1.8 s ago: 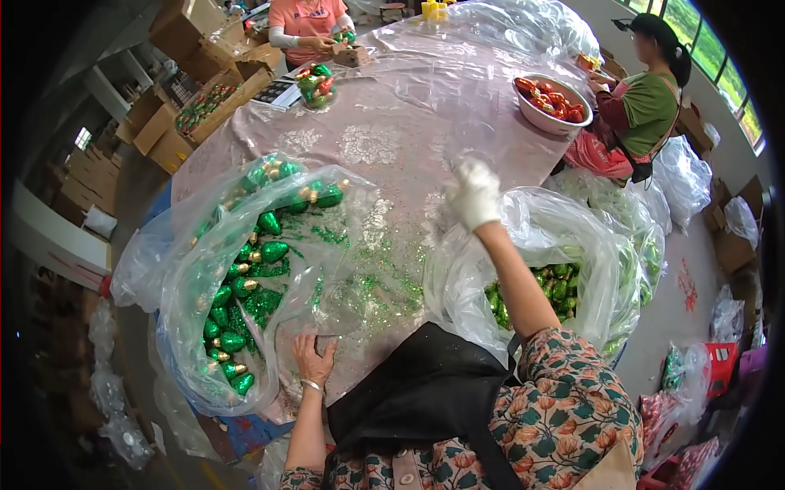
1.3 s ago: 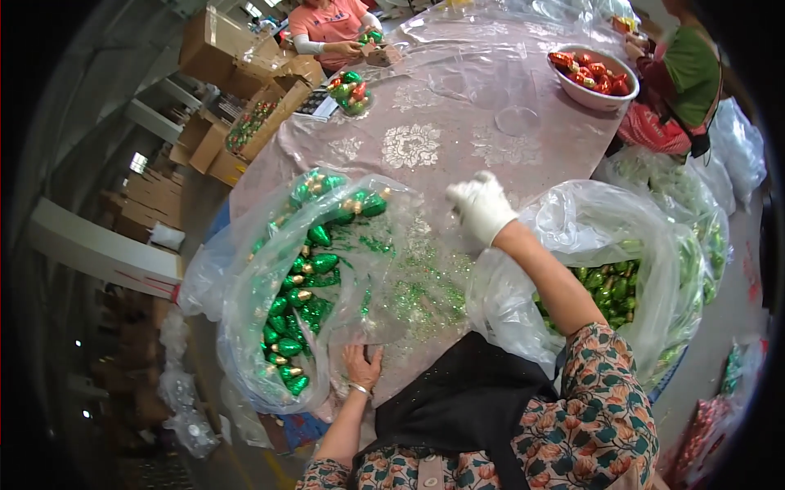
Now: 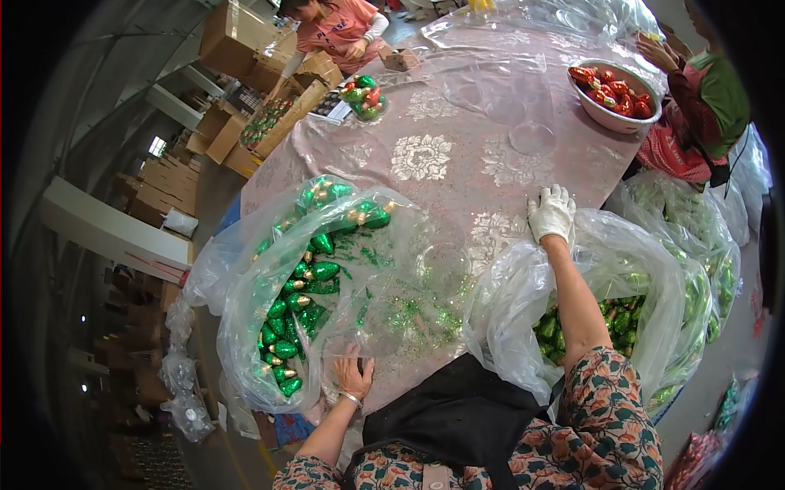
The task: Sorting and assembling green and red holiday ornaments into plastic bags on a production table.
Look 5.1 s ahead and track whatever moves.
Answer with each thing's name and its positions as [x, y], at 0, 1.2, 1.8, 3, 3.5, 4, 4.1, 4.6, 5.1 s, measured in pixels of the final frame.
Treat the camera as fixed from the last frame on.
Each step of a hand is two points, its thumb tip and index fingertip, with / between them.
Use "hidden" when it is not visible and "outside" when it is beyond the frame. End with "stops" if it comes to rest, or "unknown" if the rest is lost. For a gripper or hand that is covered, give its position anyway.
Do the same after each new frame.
right hand: [532, 201]/[545, 188] [542, 197]/[550, 191] [544, 197]/[550, 192] [547, 198]/[552, 193] [543, 194]/[549, 188] [544, 197]/[548, 191] [543, 197]/[548, 191] [544, 194]/[549, 188] [519, 189]/[527, 180]

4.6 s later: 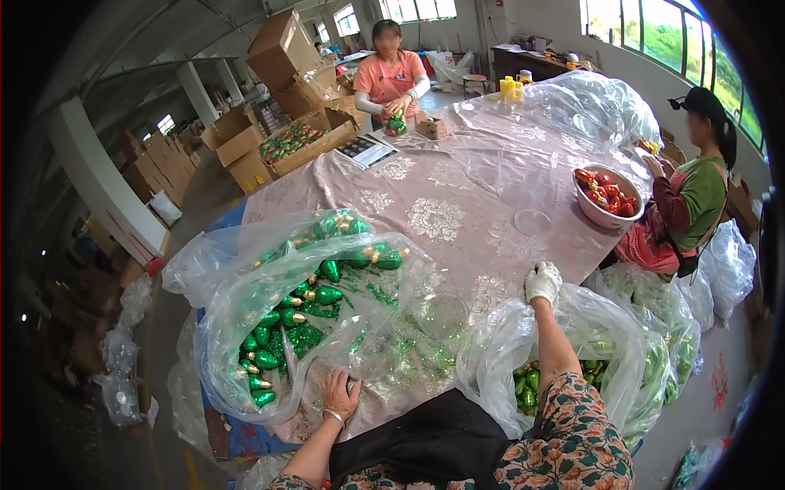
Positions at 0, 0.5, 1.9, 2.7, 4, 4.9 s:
red glitter bulb ornament: hidden hidden outside [254, 375] [291, 401] [328, 382]
dark green glitter bulb ornament: hidden hidden hidden hidden [282, 357] [359, 388]
left hand: [359, 383]/[348, 376] [356, 378]/[348, 368] outside [272, 361]/[272, 353] [286, 378]/[262, 354] [297, 410]/[284, 399]
right hand: [533, 270]/[538, 266] [518, 261]/[524, 255] [367, 369]/[362, 368] [456, 363]/[458, 351] [556, 368]/[569, 366] [386, 383]/[387, 374]

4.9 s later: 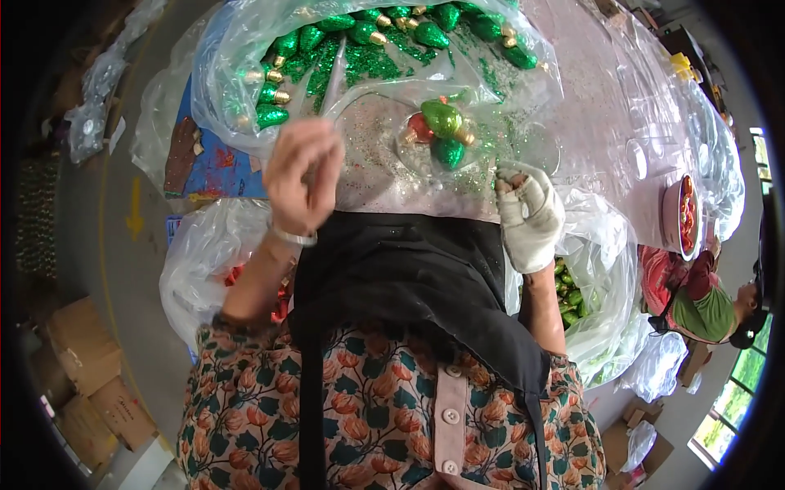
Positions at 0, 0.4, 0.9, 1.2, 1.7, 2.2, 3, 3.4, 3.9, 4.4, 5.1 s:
clear plastic tub: [432, 145] [432, 151] [428, 188] [425, 186] [431, 179] [416, 159] [390, 153] stops
red glitter bulb ornament: [421, 127] [421, 127] [407, 159] [407, 150] [414, 145] [400, 131] stops
lime green glitter bulb ornament: [442, 119] [442, 119] [408, 196] [402, 195] [410, 183] [370, 140] stops
red glitter bulb ornament: hidden hidden hidden hidden hidden hidden hidden hidden [254, 279] [245, 248] [414, 136]
lime green glitter bulb ornament: hidden hidden hidden hidden hidden hidden hidden hidden [516, 257] [434, 168] [429, 169]
left hand: [353, 153]/[347, 126] [408, 152]/[418, 139] [385, 182]/[401, 173] [387, 181]/[401, 173] [385, 167]/[402, 159] [413, 172]/[421, 156] [263, 164]/[261, 146] [239, 298]/[239, 296] [259, 284]/[249, 286] [261, 265]/[248, 235] [397, 150]/[401, 137]
right hand: [497, 186]/[507, 177] [502, 136]/[503, 133] [425, 170]/[426, 162] [423, 185]/[422, 176] [422, 177]/[421, 165] [560, 223]/[559, 221] [513, 292]/[530, 285] [499, 272]/[508, 256] [500, 265]/[502, 247] [439, 184]/[444, 170] [425, 188]/[430, 169]

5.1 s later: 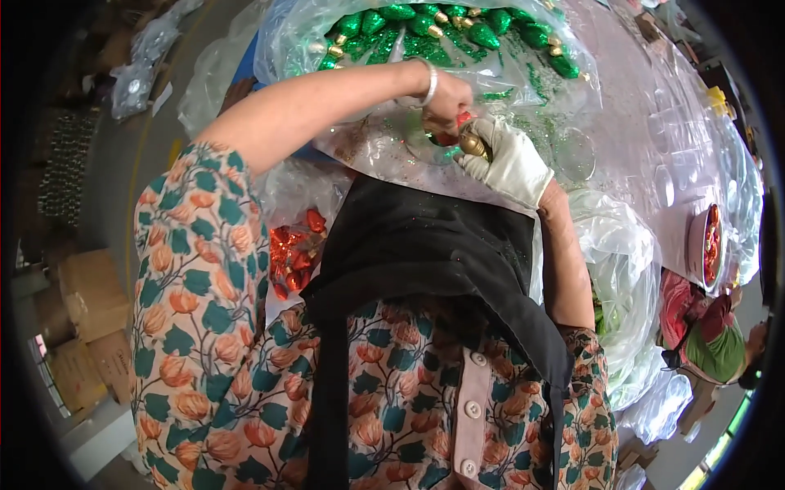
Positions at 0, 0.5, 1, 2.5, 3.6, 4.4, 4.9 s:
red glitter bulb ornament: [462, 121] [449, 150] [455, 155] [454, 158] hidden [451, 149] [442, 152]
lime green glitter bulb ornament: [475, 146] [475, 132] [469, 118] hidden [462, 128] stops
dark green glitter bulb ornament: hidden hidden hidden hidden [473, 25] [441, 119] [437, 107]
left hand: [446, 131]/[450, 121] [449, 147]/[459, 142] [437, 172]/[443, 160] [435, 164]/[446, 158] [435, 168]/[447, 162] [429, 165]/[449, 161] [423, 163]/[441, 160]
right hand: [470, 161]/[476, 146] [476, 87]/[478, 85] [460, 81]/[463, 79] [468, 147]/[468, 138] [472, 30]/[470, 15] [453, 119]/[441, 102] [446, 92]/[454, 86]

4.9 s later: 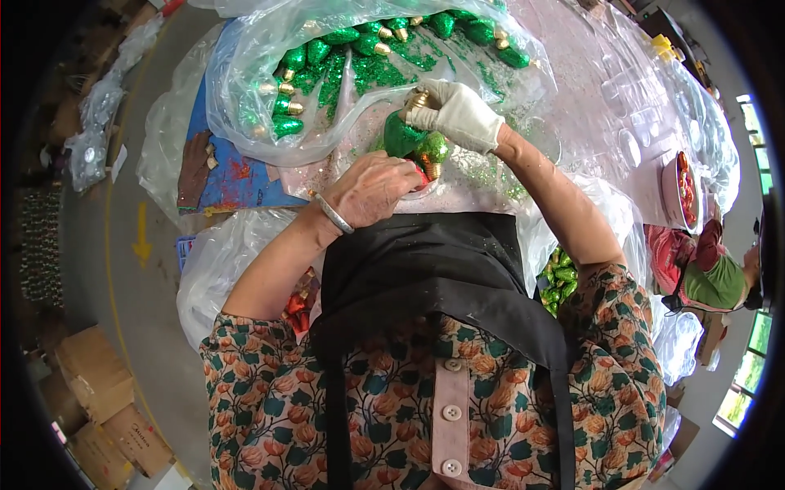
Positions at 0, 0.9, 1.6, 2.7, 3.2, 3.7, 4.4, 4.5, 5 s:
clear plastic tub: [411, 167] [401, 142] [416, 162] stops
red glitter bulb ornament: [417, 176] [418, 160] [413, 166] stops
dark green glitter bulb ornament: [402, 131] [393, 120] [398, 151] stops
red glitter bulb ornament: hidden hidden hidden [293, 272] [424, 127] [450, 130] [435, 123] [431, 118] [415, 112]
lime green glitter bulb ornament: hidden hidden hidden [439, 168] [451, 165] [467, 176] [469, 169] [473, 160] hidden
left hand: [398, 189]/[415, 182] [396, 174]/[413, 153] [237, 262]/[235, 263] [298, 276]/[290, 265] [427, 136]/[419, 104] [457, 143]/[453, 112] [430, 144]/[446, 108] [423, 142]/[438, 104] [413, 129]/[417, 99]
right hand: [407, 114]/[413, 105] [431, 107]/[424, 101] [537, 286]/[530, 278] [433, 170]/[430, 147] [444, 176]/[450, 163] [456, 179]/[468, 172] [461, 179]/[471, 172] [461, 166]/[469, 160] [435, 119]/[433, 113]

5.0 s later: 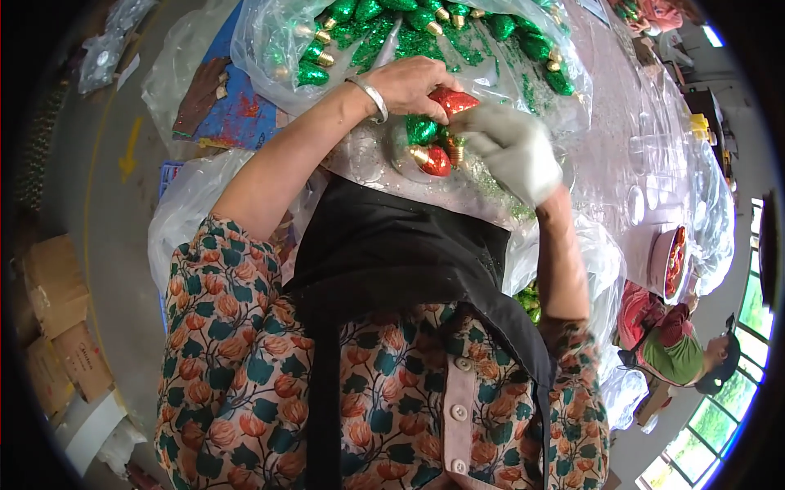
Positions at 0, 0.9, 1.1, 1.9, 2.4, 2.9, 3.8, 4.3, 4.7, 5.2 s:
red glitter bulb ornament: [434, 160] [432, 176] [434, 174] [444, 161] stops
red glitter bulb ornament: [454, 102] [462, 114] [460, 111] [467, 116] [461, 110] [451, 106] [455, 106] [445, 115] [444, 103] [445, 105]
lime green glitter bulb ornament: hidden hidden hidden hidden [489, 155] [522, 117] [427, 134] [423, 154] stops
left hand: [447, 118]/[460, 90] [453, 123]/[462, 98] [453, 126]/[461, 104] [450, 128]/[466, 99] [448, 122]/[469, 93] [442, 118]/[463, 93] [447, 109]/[461, 98] [425, 139]/[444, 106] [427, 131]/[437, 99] [430, 125]/[441, 95]
right hand: [478, 119]/[478, 111] [427, 172]/[432, 165] [439, 161]/[436, 154] [465, 162]/[460, 156] [495, 145]/[501, 150] [531, 106]/[518, 110] [460, 143]/[467, 137] [540, 86]/[546, 81] [553, 64]/[564, 55] [490, 105]/[498, 79]

